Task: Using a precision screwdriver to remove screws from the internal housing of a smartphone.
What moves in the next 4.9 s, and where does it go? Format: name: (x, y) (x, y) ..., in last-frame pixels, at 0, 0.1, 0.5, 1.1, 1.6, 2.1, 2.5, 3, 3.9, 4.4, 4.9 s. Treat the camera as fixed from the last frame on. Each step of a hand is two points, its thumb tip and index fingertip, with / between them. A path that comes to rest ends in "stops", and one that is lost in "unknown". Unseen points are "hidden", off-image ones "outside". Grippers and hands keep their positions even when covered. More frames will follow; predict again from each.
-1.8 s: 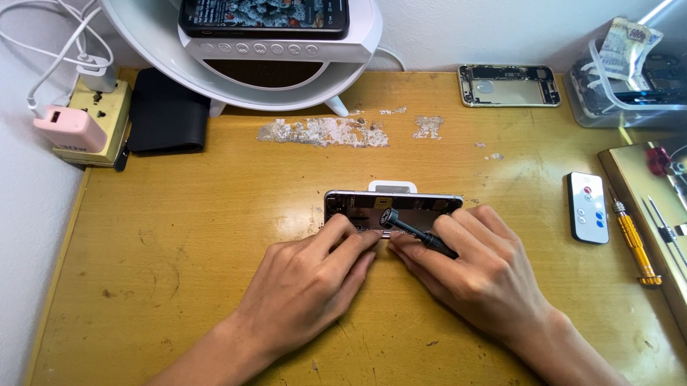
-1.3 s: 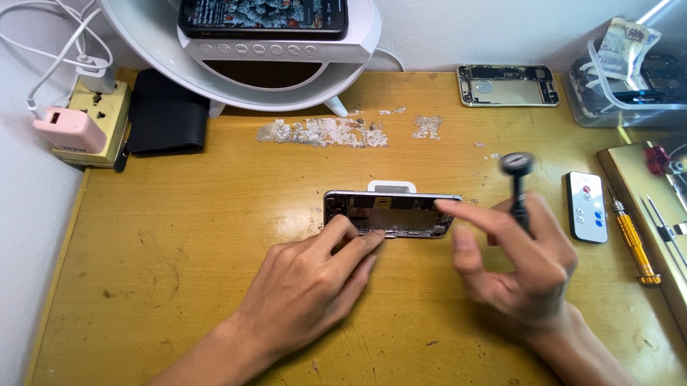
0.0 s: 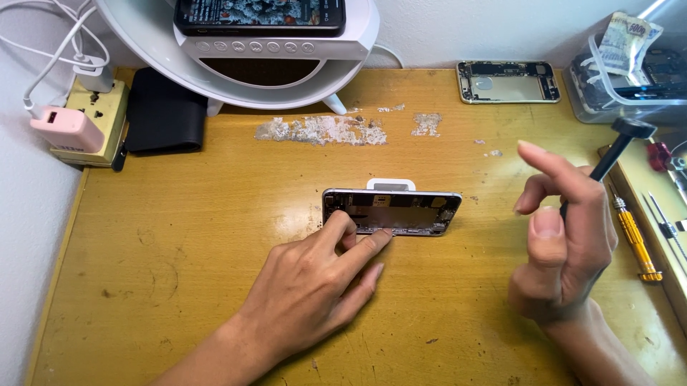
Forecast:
black precision screwdriver: (593, 178) (596, 180) (596, 187) (594, 191) (585, 185) (572, 184) (566, 184) (565, 184) (532, 164) (530, 163) (516, 211)
left hand: (377, 266)/(384, 234) (376, 266)/(384, 234) (381, 272)/(388, 233) (379, 270)/(387, 235) (375, 265)/(383, 235) (377, 266)/(386, 236) (383, 271)/(391, 234) (378, 265)/(380, 238) (372, 257)/(372, 225) (373, 259)/(373, 239) (397, 281)/(395, 255)
right hand: (548, 215)/(528, 151) (552, 215)/(535, 145) (564, 205)/(561, 130) (559, 184)/(619, 155) (536, 181)/(674, 140) (523, 184)/(670, 141) (519, 183)/(661, 140) (516, 184)/(658, 138) (493, 163)/(579, 116) (487, 165)/(568, 117) (482, 204)/(566, 148)

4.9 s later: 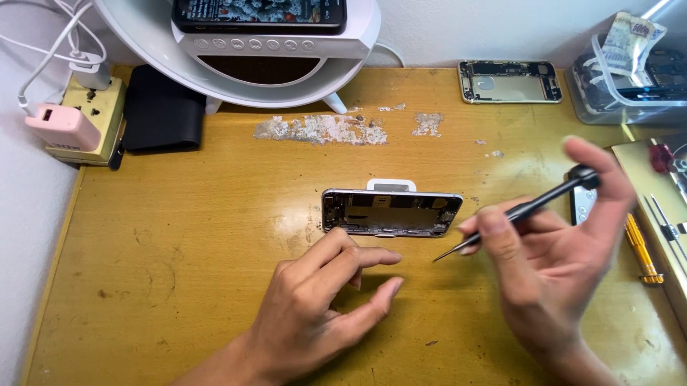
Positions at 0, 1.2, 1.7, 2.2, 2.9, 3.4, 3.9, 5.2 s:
black precision screwdriver: (517, 213) (466, 233) (466, 243) (464, 261) (481, 209) (475, 210) (457, 197) (538, 169)
left hand: (397, 284)/(395, 258) (396, 286)/(394, 274) (391, 284)/(392, 276) (391, 286)/(392, 281) (363, 253)/(377, 204) (362, 256)/(378, 195) (360, 251)/(376, 193) (361, 251)/(384, 199)
right hand: (483, 206)/(570, 150) (431, 244)/(501, 177) (439, 250)/(508, 189) (430, 267)/(511, 218) (453, 212)/(518, 165) (448, 212)/(505, 164) (453, 181)/(472, 138) (539, 144)/(588, 109)

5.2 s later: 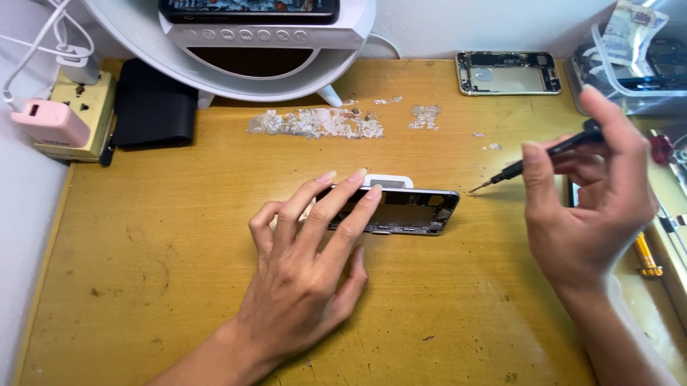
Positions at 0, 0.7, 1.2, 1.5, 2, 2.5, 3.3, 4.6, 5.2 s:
black precision screwdriver: (534, 162) (518, 209) (457, 239) (459, 238) (460, 243) (459, 247) (468, 216) (431, 194) (430, 188)
left hand: (354, 247)/(377, 194) (396, 275)/(382, 257) (398, 276)/(387, 276) (392, 274)/(381, 277) (382, 270)/(382, 276) (384, 270)/(381, 276) (355, 255)/(373, 204) (353, 255)/(363, 189) (352, 252)/(367, 190)
right hand: (535, 136)/(584, 99) (542, 175)/(591, 131) (464, 216)/(511, 164) (468, 214)/(518, 162) (463, 227)/(524, 174) (458, 233)/(521, 189) (442, 215)/(505, 183) (420, 176)/(444, 140) (411, 188)/(436, 134)

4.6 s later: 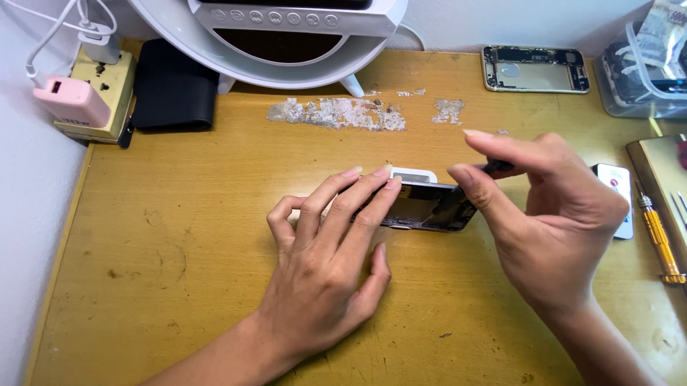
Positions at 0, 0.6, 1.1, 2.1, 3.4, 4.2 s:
black precision screwdriver: (464, 190) (463, 184) (563, 152) (583, 193) (493, 237) (490, 237)
left hand: (378, 249)/(394, 182) (377, 245)/(398, 183) (379, 253)/(413, 207) (418, 271)/(402, 252) (404, 257)/(398, 267) (405, 257)/(399, 262)
right hand: (453, 171)/(482, 135) (442, 183)/(474, 128) (580, 121)/(635, 79) (607, 169)/(625, 150) (495, 222)/(570, 178) (488, 226)/(566, 181)

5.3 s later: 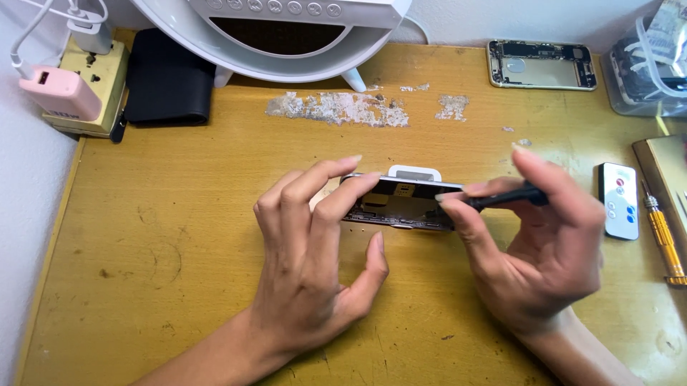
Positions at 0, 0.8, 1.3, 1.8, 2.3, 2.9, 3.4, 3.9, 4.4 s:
black precision screwdriver: (480, 203) (475, 199) (465, 198) (463, 197) (451, 192) (426, 187) (422, 186) (446, 187) (566, 141)
left hand: (378, 232)/(369, 176) (372, 234)/(377, 174) (370, 229)/(374, 170) (369, 230)/(374, 168) (370, 231)/(375, 170) (367, 232)/(374, 170) (367, 234)/(374, 172) (371, 234)/(376, 171) (373, 235)/(387, 207)
right hand: (447, 199)/(529, 158) (448, 194)/(519, 152) (434, 197)/(503, 153) (431, 195)/(498, 153) (426, 187)/(481, 141) (422, 165)/(440, 121) (434, 157)/(434, 114) (438, 168)/(477, 113) (592, 93)/(626, 69)

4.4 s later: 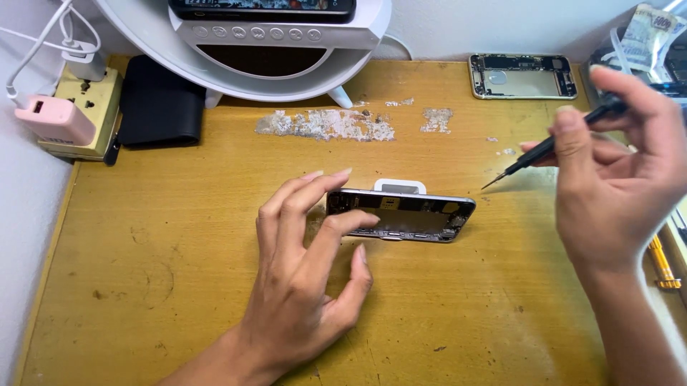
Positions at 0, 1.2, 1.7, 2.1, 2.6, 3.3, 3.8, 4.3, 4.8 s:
black precision screwdriver: (542, 151) (456, 217) (458, 216) (459, 219) (459, 220) (465, 217) (455, 215) (451, 216) (448, 217)
left hand: (358, 249)/(370, 221) (386, 252)/(379, 257) (386, 254)/(379, 253) (387, 251)/(377, 253) (385, 253)/(378, 249) (389, 256)/(379, 234) (377, 250)/(380, 227) (371, 249)/(376, 227) (370, 250)/(377, 228)
right hand: (563, 105)/(593, 82) (471, 178)/(497, 160) (472, 176)/(504, 156) (477, 182)/(520, 165) (472, 181)/(514, 163) (481, 183)/(532, 163) (458, 193)/(500, 170) (449, 195)/(491, 174) (447, 196)/(490, 175)

